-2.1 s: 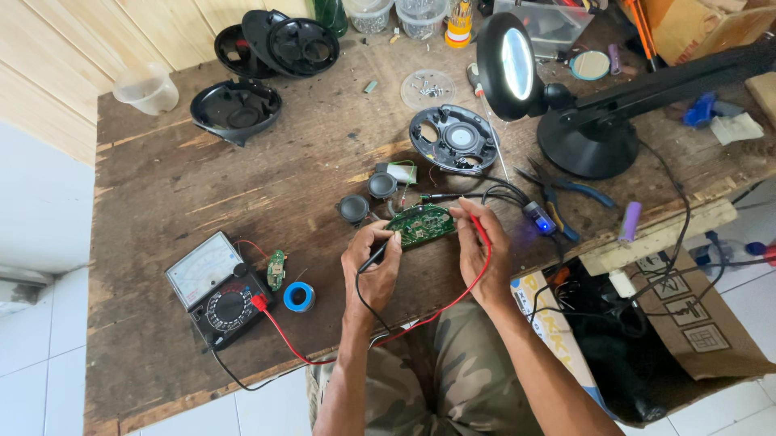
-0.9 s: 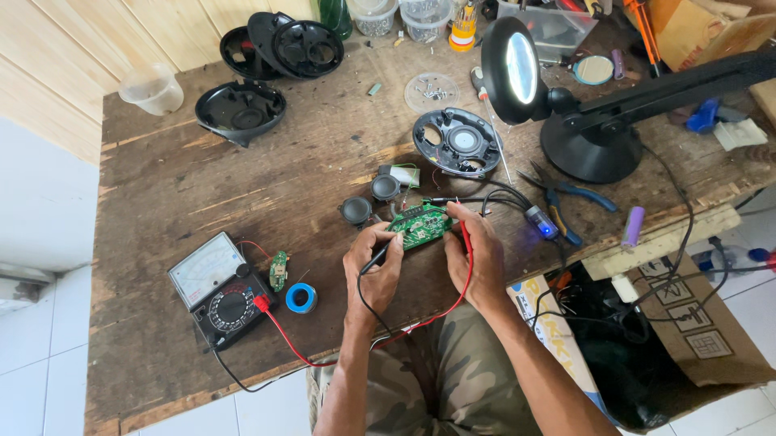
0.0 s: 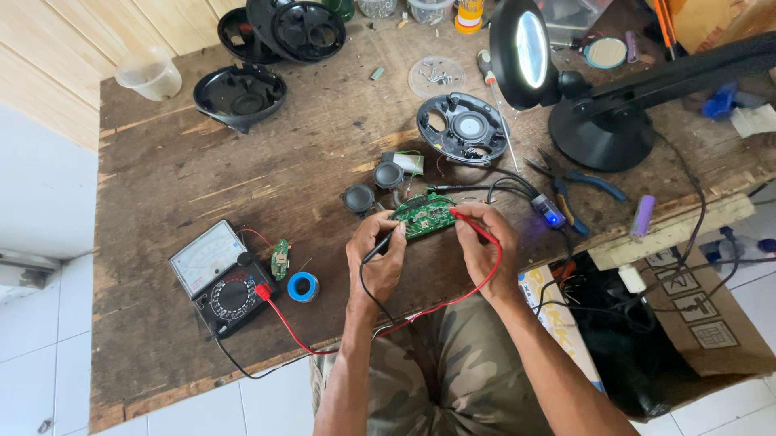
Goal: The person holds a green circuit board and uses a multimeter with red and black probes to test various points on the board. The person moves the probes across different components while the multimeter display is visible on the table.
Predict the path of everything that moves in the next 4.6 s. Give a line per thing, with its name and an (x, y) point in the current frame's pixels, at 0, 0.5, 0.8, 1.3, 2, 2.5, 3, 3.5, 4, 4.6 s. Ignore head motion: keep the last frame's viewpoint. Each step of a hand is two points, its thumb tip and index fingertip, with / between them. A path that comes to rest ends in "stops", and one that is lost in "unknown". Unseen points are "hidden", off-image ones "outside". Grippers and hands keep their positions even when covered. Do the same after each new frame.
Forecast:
right hand: (459, 220)/(456, 209) (456, 232)/(454, 225) (457, 232)/(455, 227) (456, 231)/(453, 226) (456, 232)/(454, 227) (455, 234)/(453, 228) (455, 233)/(454, 228) (457, 231)/(456, 225) (456, 230)/(455, 224) (455, 220)/(455, 214)

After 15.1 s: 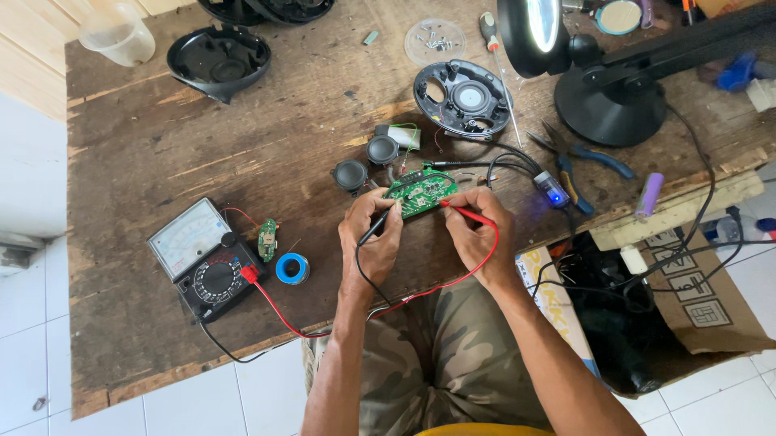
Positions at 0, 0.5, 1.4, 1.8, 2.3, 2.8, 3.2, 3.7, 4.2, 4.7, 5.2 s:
red multimeter probe: (460, 210) (460, 210) (460, 211) (460, 210) (460, 211) (460, 211) (470, 202) (472, 205) (478, 205) (471, 206) (471, 203)
right hand: (449, 207)/(452, 203) (448, 207)/(452, 204) (448, 208)/(452, 206) (448, 208)/(452, 205) (449, 207)/(452, 204) (450, 208)/(453, 205) (458, 194)/(457, 184) (458, 200)/(455, 188) (462, 195)/(457, 186) (461, 203)/(459, 195) (459, 199)/(459, 194)

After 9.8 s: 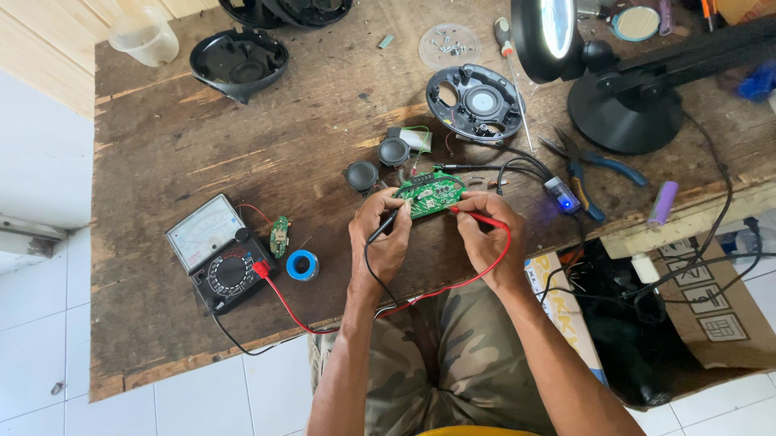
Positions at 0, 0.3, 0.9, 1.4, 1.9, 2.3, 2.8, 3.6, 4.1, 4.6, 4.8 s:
red multimeter probe: (469, 214) (469, 214) (469, 214) (473, 210) (486, 200) (485, 206) (484, 207) (476, 201) (476, 210) stops
right hand: (460, 214)/(459, 209) (460, 213)/(459, 208) (460, 214)/(459, 208) (466, 208)/(464, 203) (475, 196)/(471, 184) (470, 197)/(465, 185) (469, 200)/(465, 190) (464, 199)/(465, 193) (457, 203)/(456, 198) stops

